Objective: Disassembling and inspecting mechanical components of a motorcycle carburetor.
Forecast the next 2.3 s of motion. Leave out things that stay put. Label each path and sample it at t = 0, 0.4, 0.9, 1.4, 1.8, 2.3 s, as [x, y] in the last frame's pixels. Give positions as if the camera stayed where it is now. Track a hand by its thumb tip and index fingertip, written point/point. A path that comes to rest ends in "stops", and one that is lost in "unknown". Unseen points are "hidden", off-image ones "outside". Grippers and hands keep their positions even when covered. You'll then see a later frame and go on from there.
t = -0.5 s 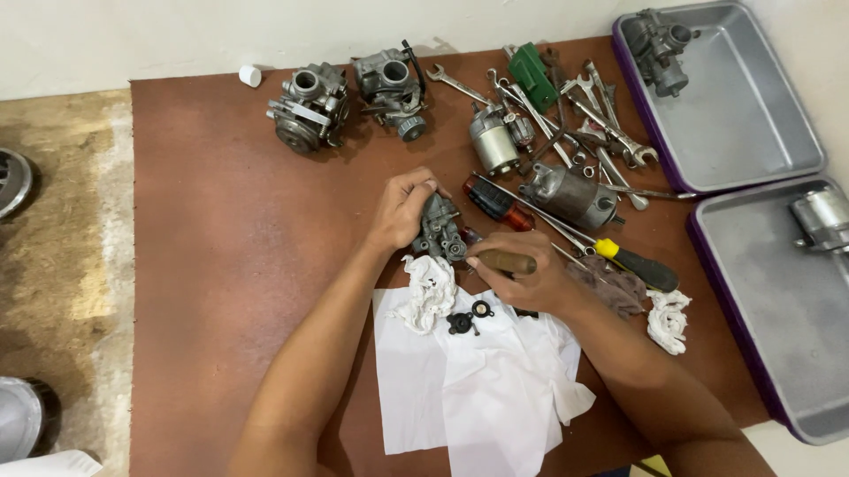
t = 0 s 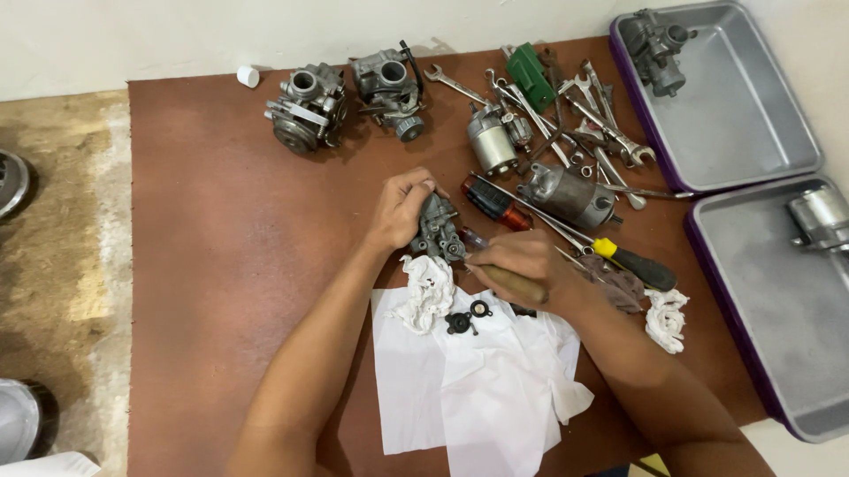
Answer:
screwdriver with brown wooden handle: [504, 280] [505, 279] [503, 268] [502, 219] [480, 225] [473, 222]
left hand: [432, 183]/[441, 200] [433, 184]/[437, 204] [431, 182]/[433, 206] [432, 184]/[431, 206] [431, 185]/[440, 202] [406, 167]/[431, 179]
right hand: [474, 257]/[475, 263] [472, 261]/[476, 268] [471, 251]/[470, 259] [509, 253]/[523, 252] [499, 255]/[508, 247] [489, 226]/[461, 219]

